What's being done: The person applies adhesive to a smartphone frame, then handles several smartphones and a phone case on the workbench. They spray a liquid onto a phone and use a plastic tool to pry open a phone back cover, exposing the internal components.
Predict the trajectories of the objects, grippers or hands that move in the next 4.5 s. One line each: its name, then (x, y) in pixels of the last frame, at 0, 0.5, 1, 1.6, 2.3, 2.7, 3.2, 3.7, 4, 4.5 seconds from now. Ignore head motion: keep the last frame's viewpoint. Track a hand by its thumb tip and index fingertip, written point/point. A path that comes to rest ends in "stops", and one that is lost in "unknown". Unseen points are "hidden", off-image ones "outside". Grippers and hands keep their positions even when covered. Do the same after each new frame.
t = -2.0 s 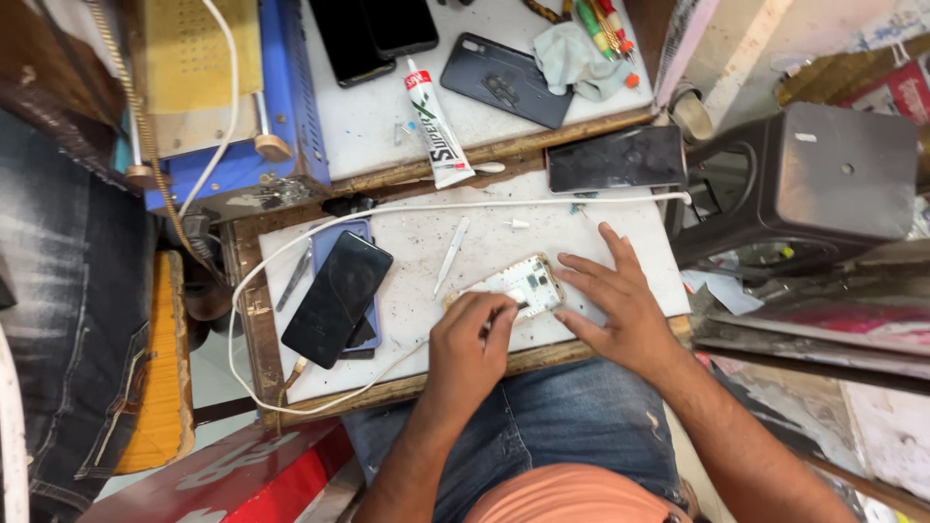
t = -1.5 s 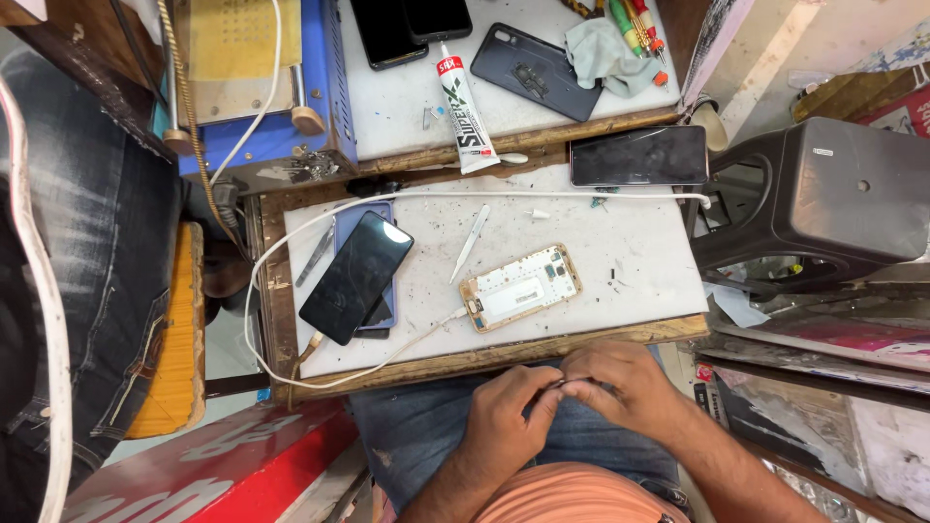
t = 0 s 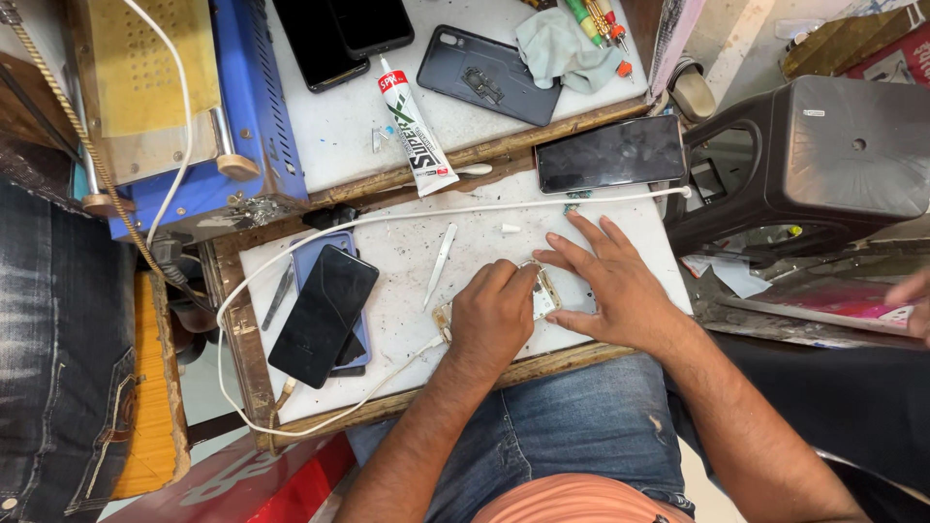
white and gold smartphone frame: (536, 296) (537, 296) (533, 292) (532, 286) (536, 295) (537, 294) (536, 291) (502, 304) (498, 306) (517, 316)
thin white charging cable: (262, 429) (262, 429) (262, 429) (262, 429) (262, 429) (262, 429) (262, 429) (262, 429) (269, 431) (247, 402)
small thin metal scraping tool: hidden hidden hidden (519, 256) (528, 265) (501, 282) (468, 304) (434, 325) (405, 377) (406, 343)
left hand: (528, 287)/(536, 271) (527, 287)/(534, 270) (519, 277)/(523, 262) (519, 263)/(517, 250) (526, 273)/(523, 261) (530, 275)/(525, 268) (524, 270)/(519, 262) (443, 331)/(439, 318) (409, 379)/(402, 370) (403, 353)/(397, 345)
right hand: (549, 324)/(549, 234) (547, 323)/(546, 237) (546, 321)/(545, 238) (552, 306)/(551, 284) (558, 300)/(552, 275) (557, 308)/(553, 278) (555, 305)/(551, 271) (550, 324)/(538, 256) (546, 327)/(520, 266) (545, 323)/(537, 294)

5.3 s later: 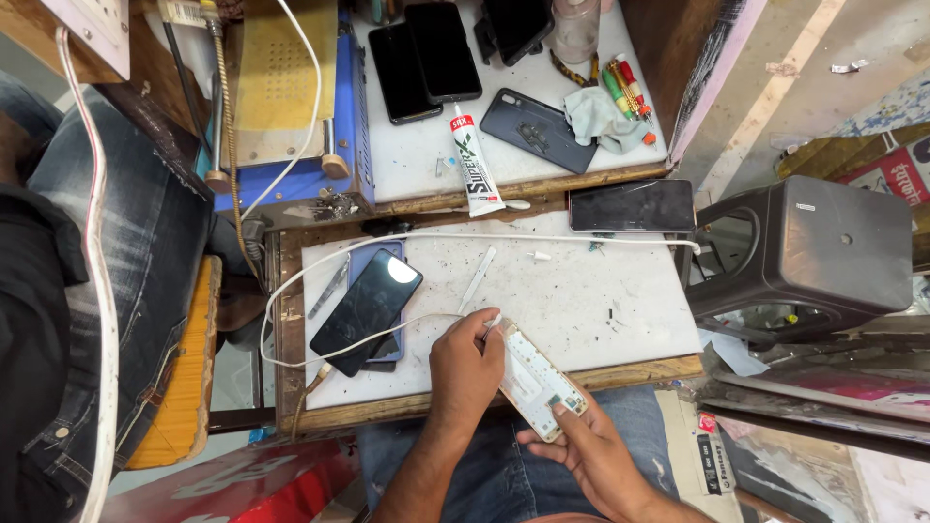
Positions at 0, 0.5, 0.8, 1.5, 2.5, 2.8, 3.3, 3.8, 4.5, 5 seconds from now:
white and gold smartphone frame: (535, 381) (544, 383) (546, 380) (523, 370) (585, 389) (600, 399) (516, 336) (514, 347) (524, 348) (505, 339)
thin white charging cable: (288, 365) (288, 363) (292, 361) (292, 360) (310, 374) (406, 395) (412, 320) (436, 294) stops
small thin metal scraping tool: (487, 330) (514, 353) (528, 368) (563, 406) (565, 423) (522, 404) (458, 356) (466, 305) hidden hidden
left hand: (497, 330)/(495, 312) (519, 342)/(518, 330) (540, 360)/(538, 343) (575, 403)/(574, 391) (560, 426)/(561, 427) (522, 407)/(523, 404) (468, 352)/(466, 348) (475, 300)/(469, 287) (519, 324)/(515, 320) (550, 347)/(544, 344)
right hand: (560, 406)/(543, 381) (558, 408)/(543, 382) (558, 408)/(543, 382) (547, 433)/(542, 392) (581, 349)/(571, 348) (567, 373)/(545, 328) (528, 341)/(522, 280) (534, 409)/(559, 336) (534, 403)/(565, 346) (540, 402)/(574, 350)

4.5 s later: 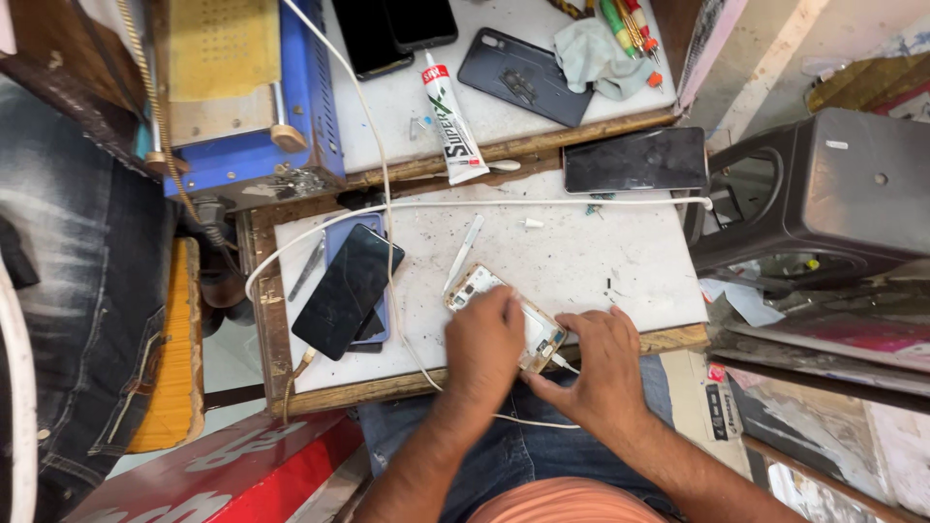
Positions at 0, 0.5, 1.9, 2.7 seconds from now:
white and gold smartphone frame: (520, 320) (501, 310) (511, 310) (487, 312)
thin white charging cable: (397, 312) (397, 312) (397, 312) (292, 365)
left hand: (514, 295)/(510, 292) (547, 319)/(540, 315) (518, 321)/(518, 302) (337, 368)/(339, 367)
right hand: (531, 375)/(561, 317) (539, 373)/(572, 321) (537, 373)/(574, 322) (513, 404)/(530, 352)

